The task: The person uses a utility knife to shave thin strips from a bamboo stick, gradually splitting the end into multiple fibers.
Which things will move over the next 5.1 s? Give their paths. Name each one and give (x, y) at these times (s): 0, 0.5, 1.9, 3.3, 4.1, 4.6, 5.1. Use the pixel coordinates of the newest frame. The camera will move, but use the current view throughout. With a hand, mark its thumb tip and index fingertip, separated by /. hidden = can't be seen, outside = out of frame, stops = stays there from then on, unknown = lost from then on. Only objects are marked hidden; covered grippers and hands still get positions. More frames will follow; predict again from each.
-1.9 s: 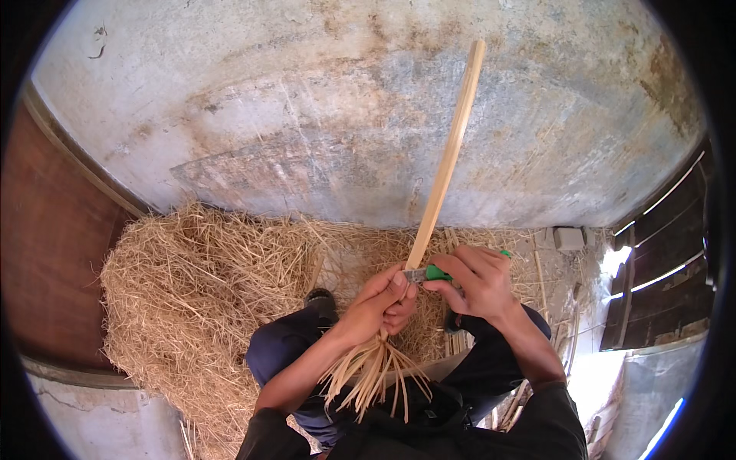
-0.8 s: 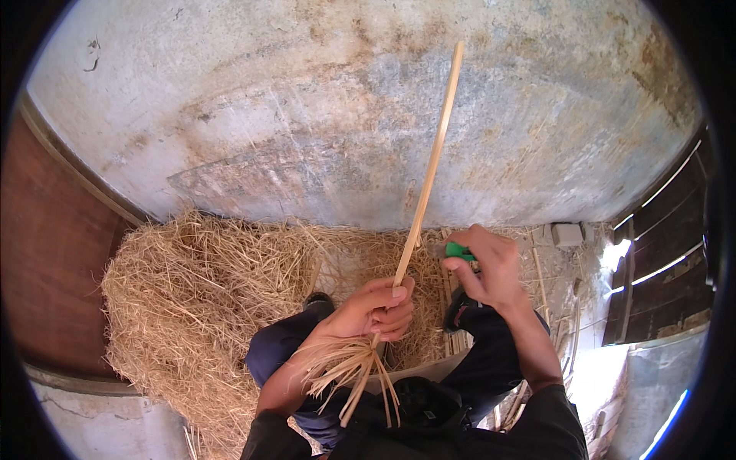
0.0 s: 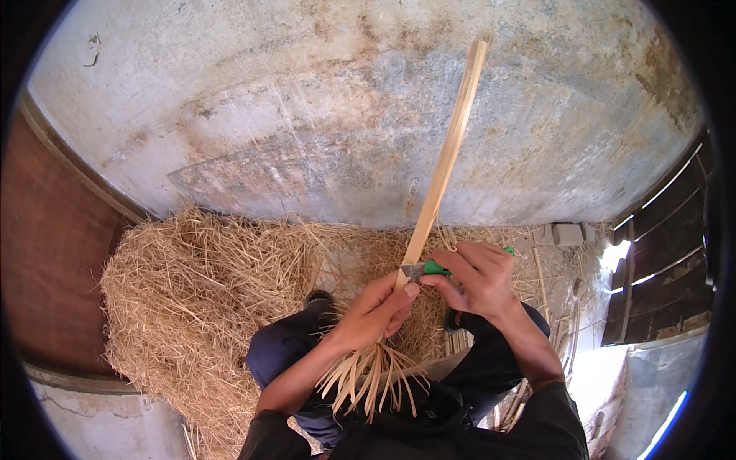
bamboo stick with frayed end: (421, 235) (445, 266) (414, 239) (425, 264) (330, 183) (285, 346) (330, 377)
green utility knife: (444, 267) (534, 197) (434, 263) (524, 189) (541, 245) (531, 335) (496, 355)
left hand: (412, 285)/(414, 301) (431, 307)/(419, 320) (406, 274)/(405, 263) (417, 288)/(408, 291) (307, 215)/(306, 197) (271, 386)/(266, 371) (315, 406)/(311, 394)
right hand: (424, 277)/(438, 261) (520, 189)/(526, 189) (419, 275)/(428, 252) (509, 181)/(518, 173) (532, 240)/(535, 242) (519, 332)/(524, 321) (482, 354)/(487, 342)

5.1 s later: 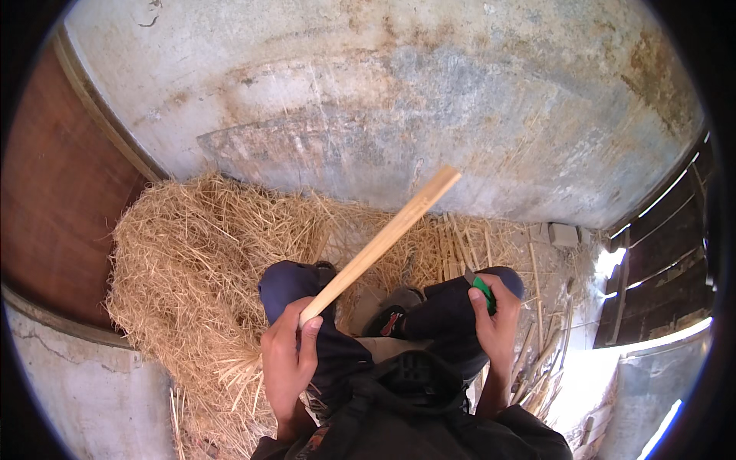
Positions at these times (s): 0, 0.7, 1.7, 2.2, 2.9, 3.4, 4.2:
bamboo stick with frayed end: (333, 289) (394, 300) (407, 268) (393, 275) (365, 266) (393, 272) (395, 271)
green utility knife: (485, 292) (491, 309) (426, 284) (477, 232) (462, 242) (415, 274) (422, 271)
left hand: (316, 317)/(313, 306) (379, 319)/(376, 297) (390, 286)/(387, 284) (377, 297)/(369, 301) (357, 286)/(358, 282) (381, 289)/(378, 278) (383, 289)/(382, 282)
right hand: (472, 289)/(477, 280) (472, 309)/(478, 293) (409, 290)/(421, 271) (457, 239)/(468, 227) (449, 242)/(455, 231) (400, 284)/(410, 263) (405, 278)/(417, 259)

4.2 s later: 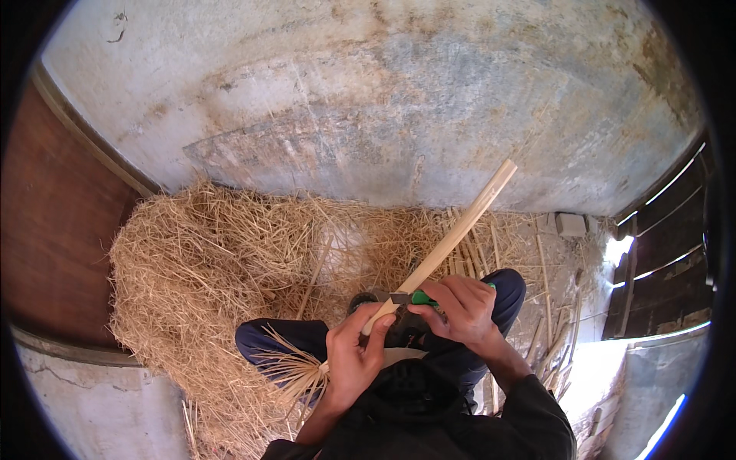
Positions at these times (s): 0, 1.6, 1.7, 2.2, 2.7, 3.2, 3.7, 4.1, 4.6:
bamboo stick with frayed end: (399, 296) (373, 305) (373, 305) (404, 305) (408, 301) (403, 302) (388, 304) (402, 292) (406, 296)
green utility knife: (428, 298) (473, 265) (465, 272) (436, 308) (437, 307) (445, 290) (530, 231) (431, 296) (431, 302)
left hand: (387, 316)/(385, 308) (363, 327)/(364, 327) (364, 328)/(365, 328) (390, 329)/(388, 338) (400, 327)/(394, 329) (395, 325)/(387, 327) (376, 329)/(369, 332) (387, 317)/(388, 328) (389, 324)/(389, 316)
right hand: (410, 305)/(423, 286) (450, 271)/(463, 255) (444, 277)/(456, 261) (416, 319)/(429, 295) (418, 319)/(431, 296) (432, 292)/(446, 276) (511, 225)/(518, 217) (412, 307)/(426, 284) (413, 313)/(426, 291)

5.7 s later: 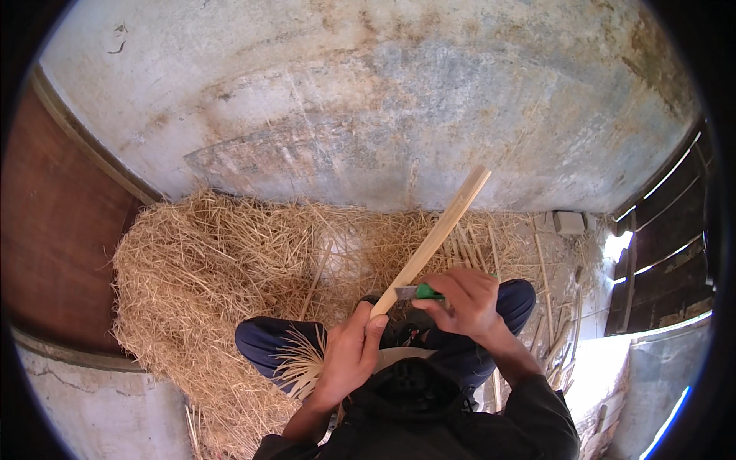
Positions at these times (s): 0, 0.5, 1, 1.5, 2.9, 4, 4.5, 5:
bamboo stick with frayed end: (389, 297) (399, 289) (393, 296) (373, 299) (388, 293) (347, 310) (363, 287) (320, 231)
green utility knife: (432, 292) (425, 295) (445, 272) (470, 248) (423, 286) (558, 183) (493, 243) (481, 269)
left hand: (380, 316)/(372, 322) (388, 313)/(380, 318) (382, 318)/(373, 320) (368, 317)/(358, 324) (379, 314)/(367, 320) (340, 330)/(330, 336) (357, 298)/(345, 297) (330, 260)/(318, 254)
right hand: (415, 298)/(427, 278) (406, 303)/(419, 284) (428, 277)/(441, 264) (452, 250)/(461, 236) (406, 294)/(419, 276) (552, 177)/(553, 175) (465, 234)/(454, 223) (473, 247)/(457, 245)

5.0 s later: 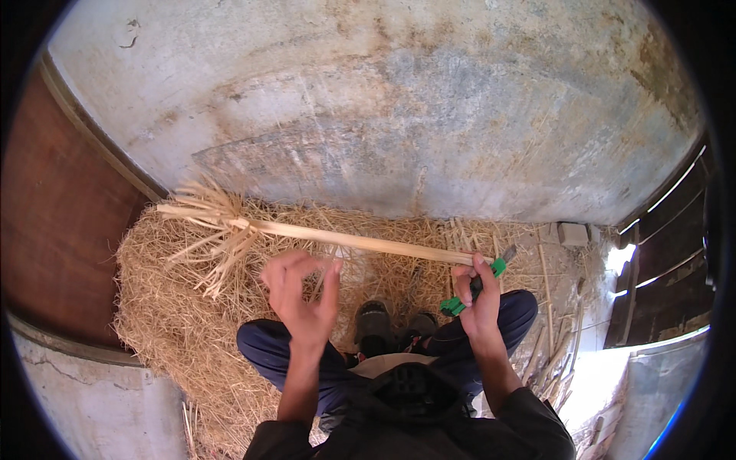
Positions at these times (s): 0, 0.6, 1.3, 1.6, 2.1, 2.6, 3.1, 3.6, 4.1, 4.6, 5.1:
bamboo stick with frayed end: (328, 237) (288, 217) (430, 193) (461, 192) (480, 189) (475, 184) (466, 178) (339, 171) (288, 278) (347, 306) (375, 316)
green utility knife: (485, 279) (441, 311) (464, 279) (467, 260) (494, 241) (494, 228) (490, 223) (440, 255) (456, 274) (493, 253) (500, 247)
left hand: (337, 266)/(326, 260) (369, 256)/(377, 242) (392, 282)/(424, 296) (415, 304)/(433, 306) (418, 341)/(421, 355) (398, 334)/(423, 316) (405, 312)/(425, 309) (400, 287)/(398, 273) (367, 279)/(364, 268) (397, 322)/(401, 313) (387, 315)/(387, 311)
right hand: (478, 258)/(462, 255) (433, 291)/(418, 289) (432, 272)/(424, 245) (434, 250)/(423, 235) (463, 224)/(450, 209) (464, 206)/(453, 188) (455, 210)/(447, 185) (406, 250)/(398, 224) (430, 267)/(415, 267) (469, 237)/(450, 254) (477, 234)/(465, 233)

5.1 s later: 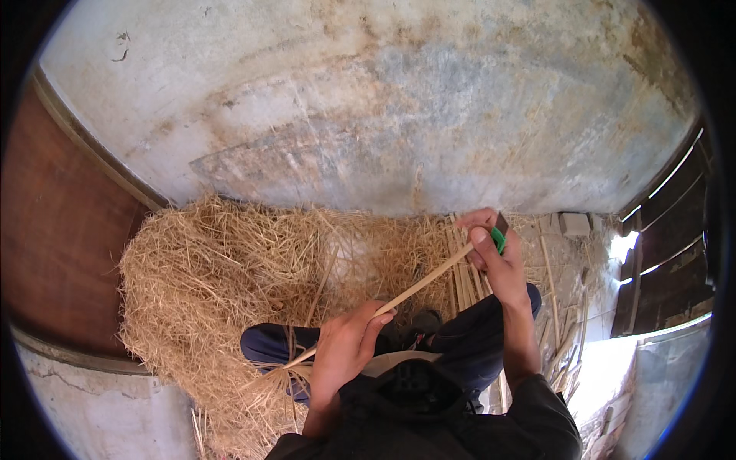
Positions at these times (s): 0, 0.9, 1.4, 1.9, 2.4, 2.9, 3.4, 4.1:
bamboo stick with frayed end: (374, 315) (382, 303) (385, 300) (380, 312) (364, 325) (378, 305) stops
green utility knife: (497, 240) (419, 293) (427, 288) (473, 245) (548, 190) (428, 286) (421, 292) (418, 298)
left hand: (385, 314)/(386, 310) (386, 304)/(387, 312) (388, 304)/(383, 311) (384, 313)/(377, 322) (368, 328)/(365, 336) (384, 308)/(380, 290) (387, 309)/(380, 284) (386, 311)/(378, 281)
right hand: (472, 228)/(461, 228) (402, 305)/(411, 285) (409, 295)/(420, 276) (446, 251)/(460, 238) (535, 191)/(534, 189) (413, 294)/(424, 275) (406, 298)/(417, 281) (399, 306)/(412, 290)

